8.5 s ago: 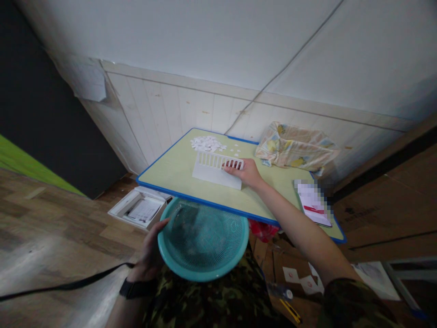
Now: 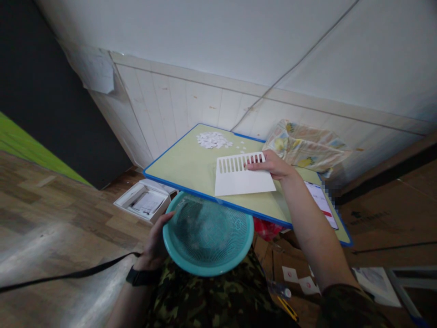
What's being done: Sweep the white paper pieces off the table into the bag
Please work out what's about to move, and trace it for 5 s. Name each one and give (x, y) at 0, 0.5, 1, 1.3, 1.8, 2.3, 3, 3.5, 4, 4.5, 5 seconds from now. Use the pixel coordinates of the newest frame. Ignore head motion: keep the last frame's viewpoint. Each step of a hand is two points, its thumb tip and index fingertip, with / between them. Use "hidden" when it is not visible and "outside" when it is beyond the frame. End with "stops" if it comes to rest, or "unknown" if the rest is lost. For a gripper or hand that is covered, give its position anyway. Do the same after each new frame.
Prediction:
white slotted plastic scraper: (244, 174) (246, 165) (236, 171) (233, 175) (239, 161) (238, 165) (237, 170) (235, 176) (249, 151) (241, 156) (241, 151)
right hand: (248, 170)/(246, 166) (250, 162)/(249, 158) (243, 168)/(242, 165) (240, 172)/(239, 169) (245, 159)/(246, 155) (246, 165)/(245, 160) (245, 171)/(245, 166) (243, 176)/(242, 172) (255, 153)/(257, 150) (247, 157)/(250, 157) (245, 152)/(249, 158)

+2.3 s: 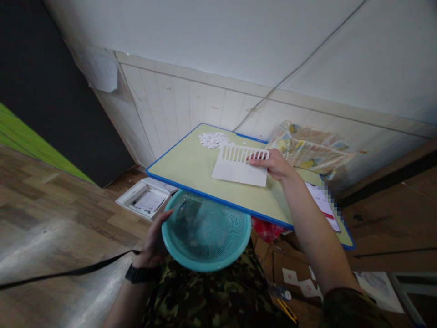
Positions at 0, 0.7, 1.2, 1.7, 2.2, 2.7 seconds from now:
white slotted plastic scraper: (240, 165) (239, 170) (237, 176) (252, 151) (243, 156) (243, 151)
right hand: (249, 165)/(247, 160) (248, 170)/(247, 166) (246, 176)/(245, 172) (258, 153)/(260, 150) (249, 157)/(253, 157) (248, 153)/(251, 158)

